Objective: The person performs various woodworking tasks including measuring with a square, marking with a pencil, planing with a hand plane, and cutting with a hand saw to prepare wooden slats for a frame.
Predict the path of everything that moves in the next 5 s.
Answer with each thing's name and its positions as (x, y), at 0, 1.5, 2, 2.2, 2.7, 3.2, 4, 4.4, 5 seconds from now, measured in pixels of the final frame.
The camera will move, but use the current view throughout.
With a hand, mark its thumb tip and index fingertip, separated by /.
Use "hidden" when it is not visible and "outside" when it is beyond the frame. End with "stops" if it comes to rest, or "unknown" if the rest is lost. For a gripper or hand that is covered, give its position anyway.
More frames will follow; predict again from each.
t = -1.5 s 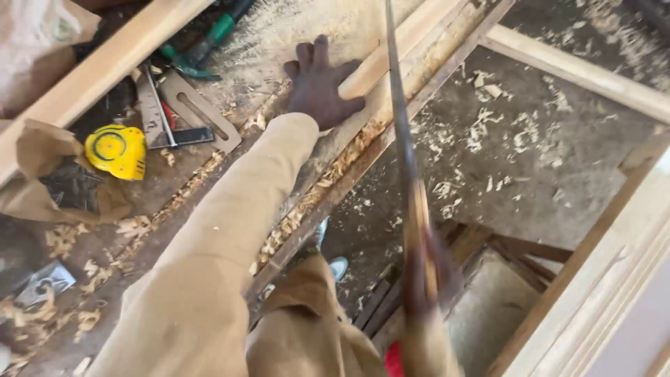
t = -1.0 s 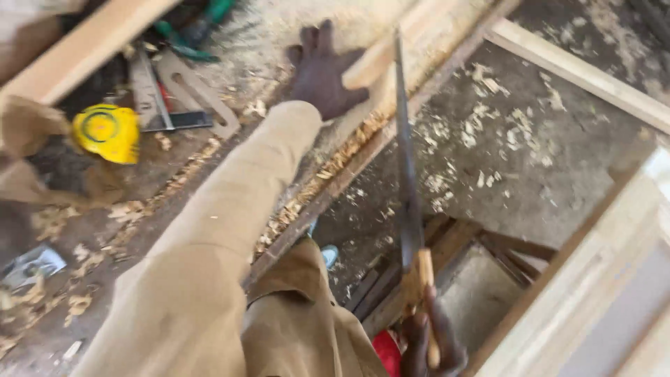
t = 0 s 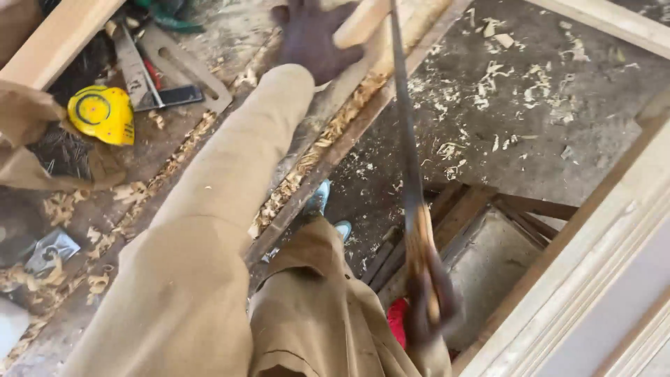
hand saw with wooden handle: (411, 173) (415, 139) (428, 91) (432, 150) (412, 175) (405, 149) (406, 77) (413, 185) (398, 79)
short mitered wooden molding piece: (361, 23) (357, 36) (364, 16) (364, 15) (354, 32) (363, 41) (358, 23) (362, 29) (358, 24)
right hand: (423, 267)/(431, 242) (417, 232)/(439, 218) (415, 170)/(423, 146) (425, 247)/(434, 225) (421, 273)/(431, 252) (416, 242)/(423, 220) (416, 163)/(419, 142) (424, 279)/(431, 258) (420, 191)/(426, 162)

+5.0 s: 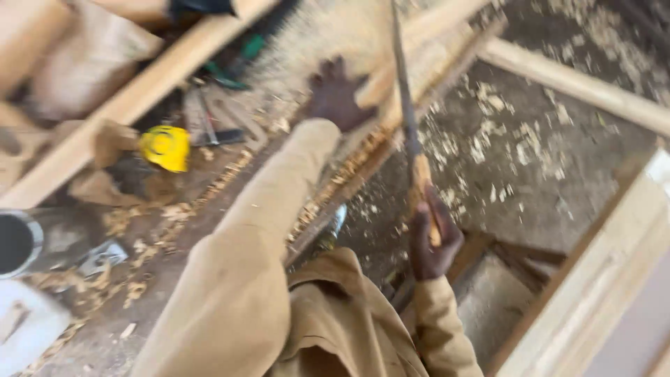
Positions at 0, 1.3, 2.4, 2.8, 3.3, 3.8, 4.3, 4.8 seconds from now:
hand saw with wooden handle: (409, 126) (323, 41) stops
short mitered wooden molding piece: (377, 86) (231, 163) outside outside outside outside outside outside
left hand: (378, 111)/(370, 76) (200, 156)/(229, 152) outside outside outside outside outside outside
right hand: (425, 209)/(429, 189) (227, 142)/(230, 128) outside outside outside outside outside outside

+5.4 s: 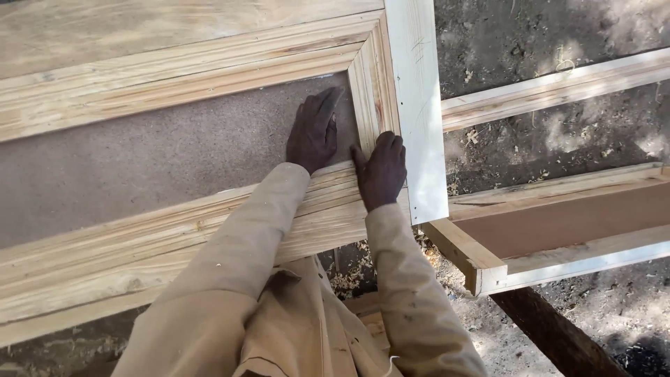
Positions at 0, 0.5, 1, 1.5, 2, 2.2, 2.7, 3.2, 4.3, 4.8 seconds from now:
short mitered wooden molding piece: (374, 92) (373, 84) (374, 250) outside outside outside outside outside outside outside
left hand: (333, 118)/(343, 91) (325, 118)/(332, 92) (335, 117)/(342, 106) outside outside outside outside outside outside outside
right hand: (352, 149)/(378, 145) (356, 145)/(372, 134) (372, 288)/(379, 282) outside outside outside outside outside outside outside

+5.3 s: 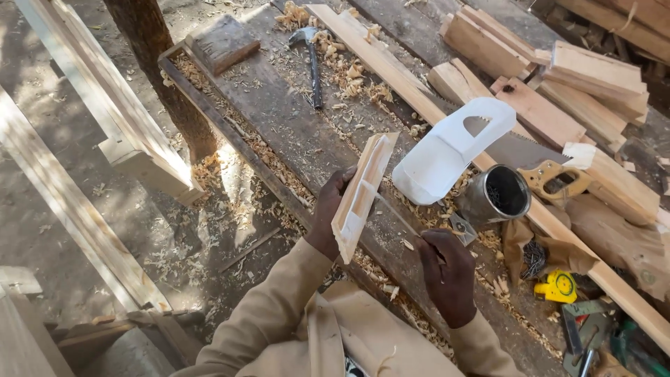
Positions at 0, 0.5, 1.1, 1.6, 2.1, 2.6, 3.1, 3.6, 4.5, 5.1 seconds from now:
short mitered wooden molding piece: (363, 196) (339, 197) (334, 201) (324, 201) (333, 206) (332, 212) (331, 223) (337, 217) (335, 221) (300, 221)
thin wooden glue stick: (400, 218) (383, 243) (385, 238) (381, 249) (394, 206) (382, 212) (391, 180) (419, 187) (407, 174) (428, 176)
left hand: (348, 172)/(368, 174) (334, 168)/(330, 185) (326, 172)/(323, 159) (317, 170)/(314, 163) (324, 178)/(337, 186) (326, 189)/(340, 194) (324, 197)/(342, 192) (331, 203)/(344, 173) (333, 219)/(341, 192) (293, 210)/(309, 188)
right hand: (417, 246)/(415, 247) (422, 262)/(420, 248) (431, 256)/(429, 239) (427, 259)/(413, 252) (428, 233)/(422, 229) (407, 225)/(402, 220) (419, 211)/(418, 206) (424, 207)/(427, 200) (439, 207)/(438, 201) (463, 205)/(459, 204)

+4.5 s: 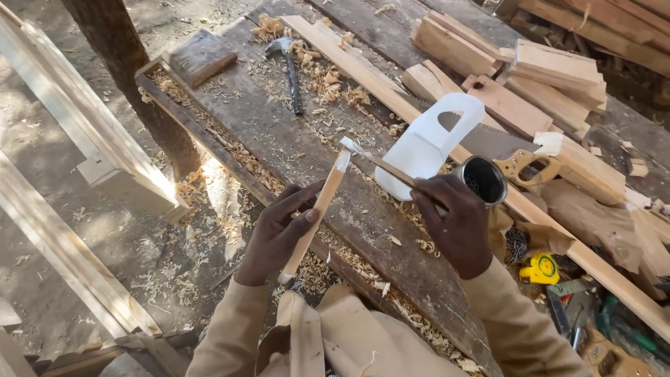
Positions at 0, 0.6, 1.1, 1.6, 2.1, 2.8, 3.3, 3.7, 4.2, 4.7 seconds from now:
short mitered wooden molding piece: (317, 215) (284, 218) (232, 245) (239, 272) (203, 322) (204, 327) outside (158, 372) outside (169, 355)
thin wooden glue stick: (385, 167) (406, 168) (441, 197) stops
left hand: (314, 212)/(322, 186) (276, 206)/(291, 185) (213, 236)/(234, 228) (219, 266)/(233, 258) (183, 313)/(193, 310) (182, 323)/(198, 312) outside/(156, 369) (137, 369)/(159, 353) outside/(154, 367) (147, 353)/(165, 345)
right hand: (416, 195)/(415, 189) (439, 192)/(436, 192) (369, 223)/(362, 223) (307, 222)/(276, 209) (325, 252)/(314, 253) (313, 266)/(320, 269) (303, 260)/(298, 261) (284, 239)/(284, 236) (359, 289)/(328, 269) (341, 282)/(334, 281)

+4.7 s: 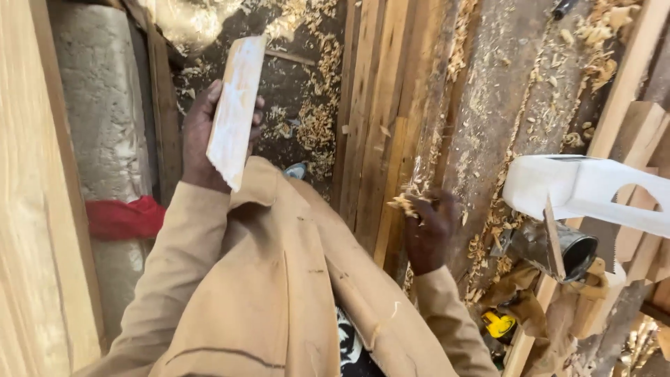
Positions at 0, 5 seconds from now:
left hand: (218, 84)/(240, 96) (172, 75)/(236, 86)

